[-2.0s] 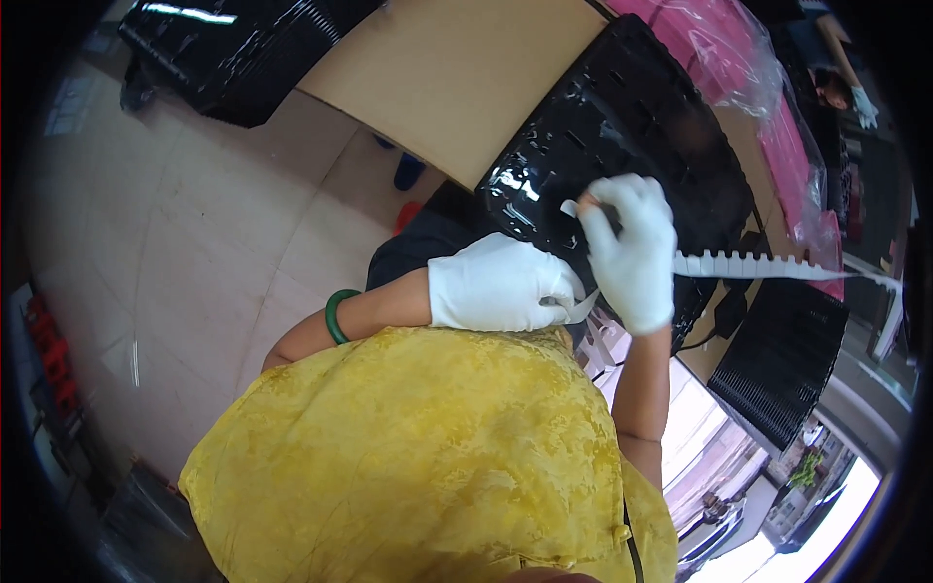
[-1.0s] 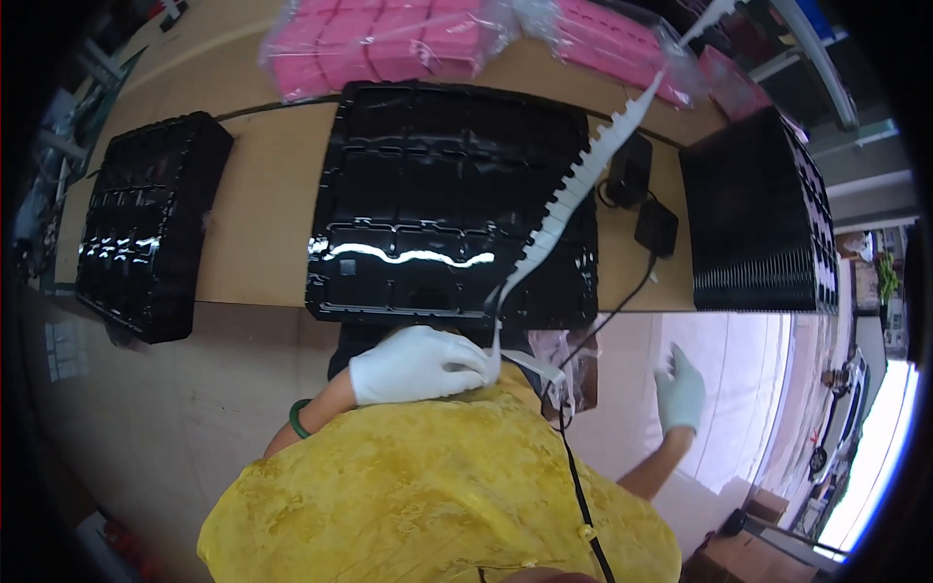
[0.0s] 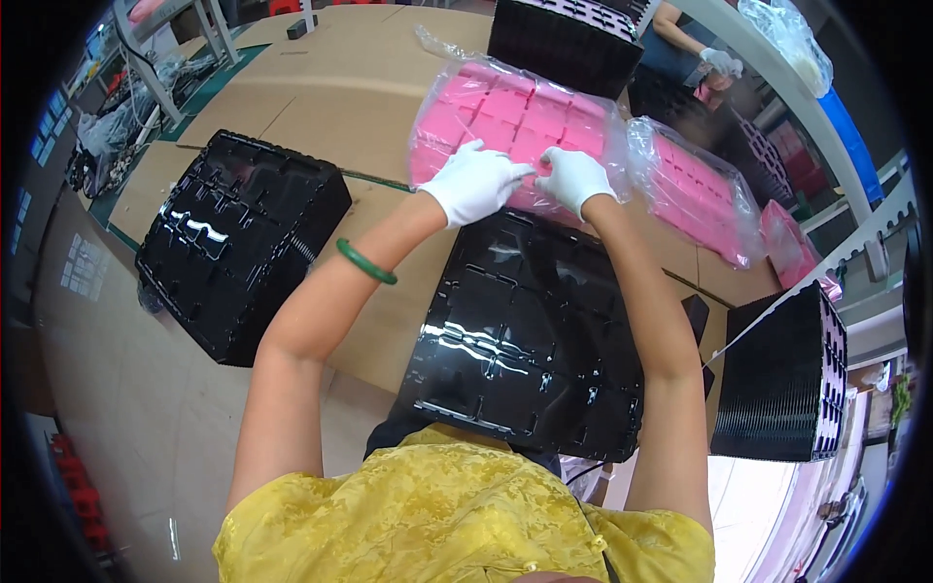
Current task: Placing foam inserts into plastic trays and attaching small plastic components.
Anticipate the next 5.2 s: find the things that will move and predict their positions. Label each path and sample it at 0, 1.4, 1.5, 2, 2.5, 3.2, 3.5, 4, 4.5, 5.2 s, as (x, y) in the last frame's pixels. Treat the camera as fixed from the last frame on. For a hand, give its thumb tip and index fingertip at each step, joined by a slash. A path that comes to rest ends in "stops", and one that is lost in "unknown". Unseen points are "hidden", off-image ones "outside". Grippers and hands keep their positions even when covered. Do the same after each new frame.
pink foam insert sheet: (510, 128) (510, 128) (510, 128) (510, 128) (529, 127) (589, 166) (558, 299) (548, 326) (601, 303) (558, 321)
left hand: (519, 184)/(527, 172) (521, 126)/(517, 121) (521, 123)/(517, 119) (510, 130)/(510, 128) (560, 84)/(553, 52) (526, 189)/(554, 169) (483, 347)/(522, 331) (467, 355)/(492, 343) (512, 277)/(537, 258) (452, 351)/(481, 341)
right hand: (537, 180)/(543, 168) (542, 136)/(539, 121) (537, 144)/(540, 133) (537, 162)/(539, 164) (587, 63)/(584, 63) (683, 291)/(676, 269) (622, 401)/(609, 390) (615, 417)/(640, 387) (686, 387)/(696, 358) (646, 411)/(644, 395)

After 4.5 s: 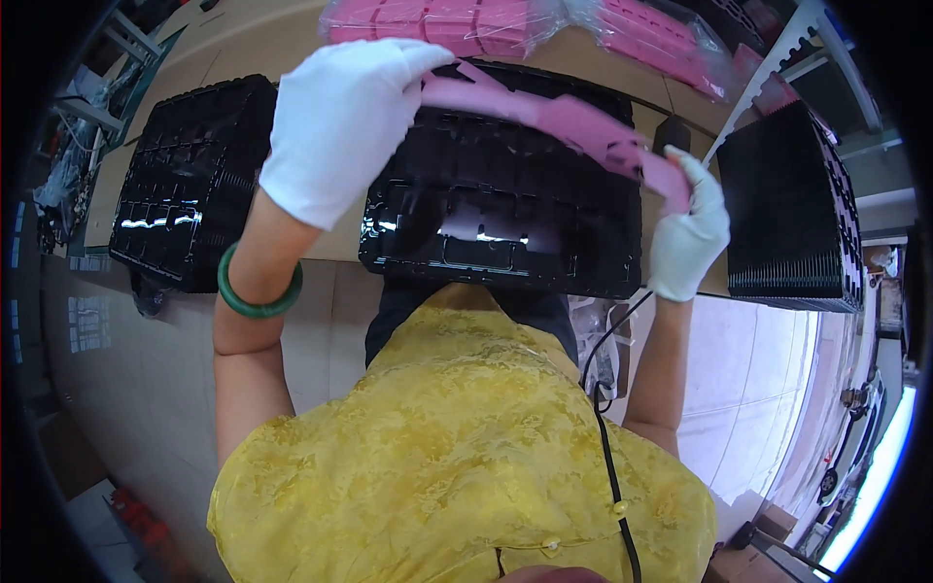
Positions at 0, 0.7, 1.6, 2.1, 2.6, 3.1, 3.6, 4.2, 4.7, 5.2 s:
pink foam insert sheet: (554, 117) (519, 155) (508, 165) stops
left hand: (420, 78)/(441, 53) (403, 200)/(429, 180) (388, 220)/(413, 198) (345, 237)/(377, 208) (424, 120)/(447, 108) (418, 100)/(441, 88) (424, 135)/(437, 107) (445, 234)/(428, 166) (530, 335)/(541, 256) (454, 281)/(446, 221)
right hand: (678, 195)/(678, 155) (643, 238)/(635, 217) (636, 259)/(624, 239) (651, 289)/(636, 272) (532, 115)/(506, 69) (603, 114)/(594, 81) (624, 170)/(610, 133) (606, 252)/(612, 215) (538, 271)/(547, 229) (598, 270)/(609, 241)

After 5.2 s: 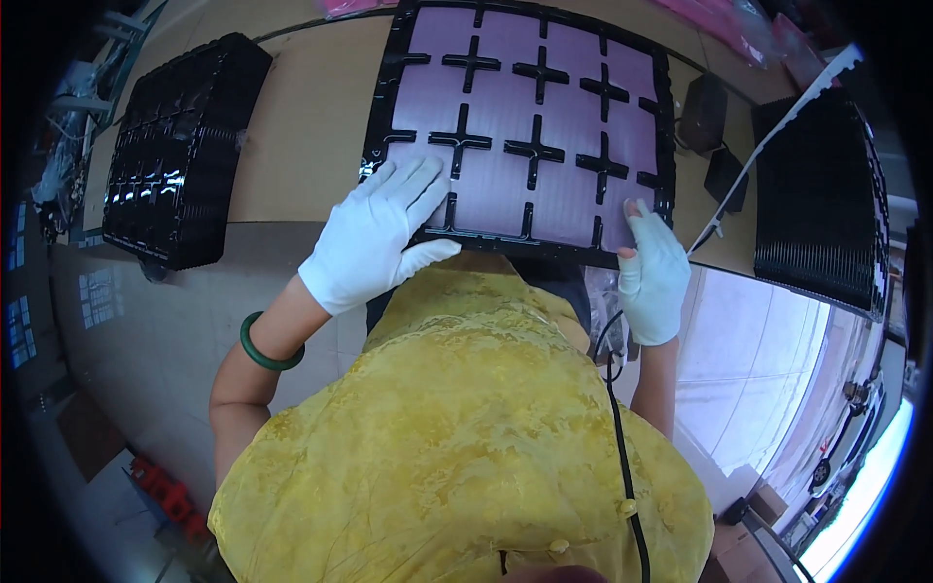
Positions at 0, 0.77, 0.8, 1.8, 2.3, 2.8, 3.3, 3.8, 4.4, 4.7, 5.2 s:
white notched sticker strip: (787, 117) (787, 117) (787, 117) (787, 117) (787, 117) (787, 117) (718, 6) (738, 62) (686, 8) (623, 46) (705, 56)
pink foam insert sheet: (522, 120) (522, 120) (522, 120) (522, 120) (522, 120) (544, 124) (542, 123) (545, 99) outside (805, 46) (875, 216)
black plastic tray: (522, 124) (522, 124) (522, 124) (522, 124) (522, 124) (545, 129) (539, 129) (540, 105) outside (800, 52) (870, 218)
left hand: (456, 249)/(448, 181) (443, 60)/(445, 45) (441, 58)/(446, 43) (438, 93)/(428, 57) (437, 186)/(423, 126) (354, 212)/(349, 190) (366, 171)/(347, 150) (340, 161)/(333, 116) outside outside (864, 148)/(859, 152)
right hand: (621, 241)/(634, 208) (627, 71)/(630, 52) (626, 70)/(628, 52) (646, 125)/(646, 102) (615, 192)/(624, 159) (644, 268)/(668, 239) (644, 242)/(662, 223) (675, 252)/(694, 231) (695, 300)/(710, 280) (692, 303)/(709, 283) (722, 335)/(738, 329)

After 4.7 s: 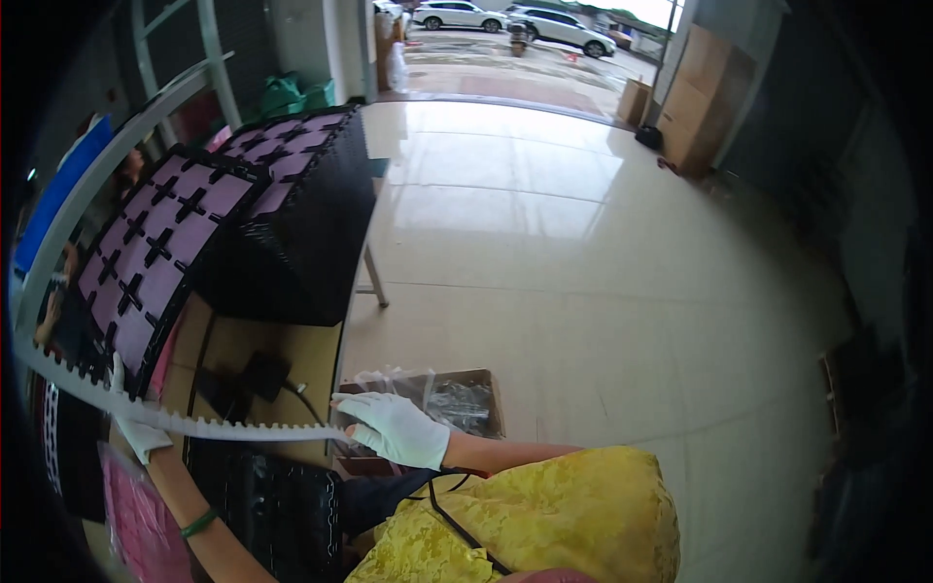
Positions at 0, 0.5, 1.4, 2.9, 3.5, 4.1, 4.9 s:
white notched sticker strip: (197, 427) (197, 338) (197, 338) (234, 401) (213, 400) (211, 437) (226, 435)
pink foam insert sheet: (157, 245) (268, 156) (245, 168) (215, 209) (215, 209) hidden hidden
black plastic tray: (163, 251) (271, 164) (246, 176) (216, 215) (216, 215) hidden hidden
left hand: (119, 368)/(119, 354) (199, 206)/(211, 202) (239, 235)/(248, 198) (183, 498)/(215, 442) (274, 535)/(260, 515) (297, 549)/(276, 527) (288, 556)/(280, 537)
right hand: (350, 430)/(339, 403) (381, 383)/(377, 358) (311, 175)/(324, 148) (142, 456)/(135, 448) (261, 494)/(242, 488) (275, 521)/(261, 523) (272, 529)/(260, 530)

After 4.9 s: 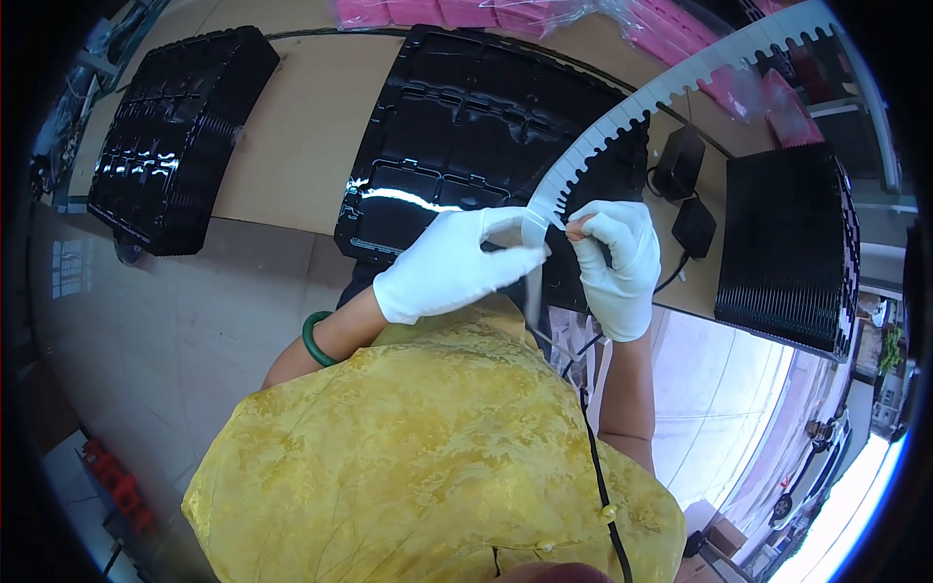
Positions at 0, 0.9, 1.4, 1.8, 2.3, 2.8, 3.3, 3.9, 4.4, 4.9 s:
white notched sticker strip: (605, 128) (599, 110) (533, 80) (544, 98) (547, 86) (549, 95) (559, 99) (496, 91) (487, 93) (570, 176)
small white adhesive tab: hidden (560, 224) (643, 138) (629, 131) stops
small white adhesive tab: hidden hidden hidden hidden hidden hidden (500, 225) (474, 58) (428, 63) (430, 63)
left hand: (529, 249)/(545, 232) (536, 226)/(547, 223) (478, 200)/(492, 193) (472, 203)/(486, 198) (470, 209)/(481, 202) (476, 215)/(486, 204) (491, 254)/(496, 238) (469, 286)/(495, 269) (459, 280)/(476, 257) (430, 239)/(447, 211)
right hand: (565, 231)/(579, 225) (562, 237)/(568, 226) (659, 132)/(656, 127) (637, 119)/(637, 117) (635, 121)/(636, 117) (637, 115)/(650, 116) (511, 234)/(508, 231) (499, 57)/(501, 49) (448, 55)/(449, 51) (537, 107)/(545, 113)

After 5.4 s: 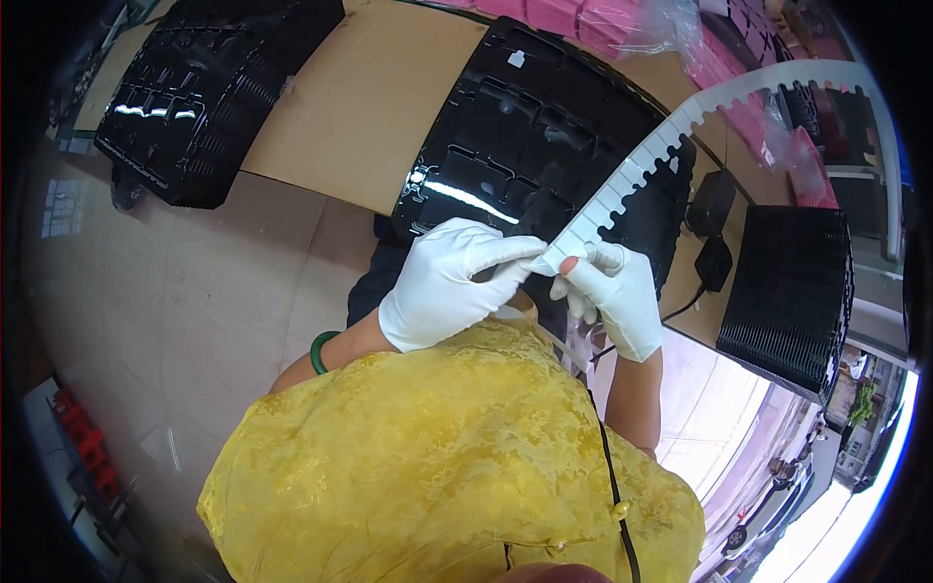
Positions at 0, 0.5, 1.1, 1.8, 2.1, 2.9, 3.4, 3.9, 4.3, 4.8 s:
white notched sticker strip: (656, 146) (636, 133) (608, 133) (616, 121) (646, 168) (643, 151) (652, 173) (640, 170) (653, 186) (647, 175)
small white adhesive tab: (554, 259) (555, 245) (460, 199) (445, 193) stops
small white adhesive tab: hidden hidden hidden hidden hidden (561, 259) (648, 284) (637, 287) stops
left hand: (524, 261)/(537, 243) (518, 260)/(522, 248) (517, 316)/(522, 313) (502, 306)/(505, 301) (490, 279)/(494, 273) (510, 282)/(525, 281) (511, 268)/(527, 265) (519, 274)/(529, 269) (525, 276)/(536, 270) (532, 287)/(543, 285)
right hand: (559, 259)/(555, 270) (565, 250)/(562, 250) (489, 188)/(485, 180) (464, 186)/(473, 172) (556, 227)/(546, 232) (566, 265)/(561, 262) (663, 290)/(661, 278) (649, 283)/(653, 280) (649, 272)/(658, 265) (639, 308)/(631, 283)

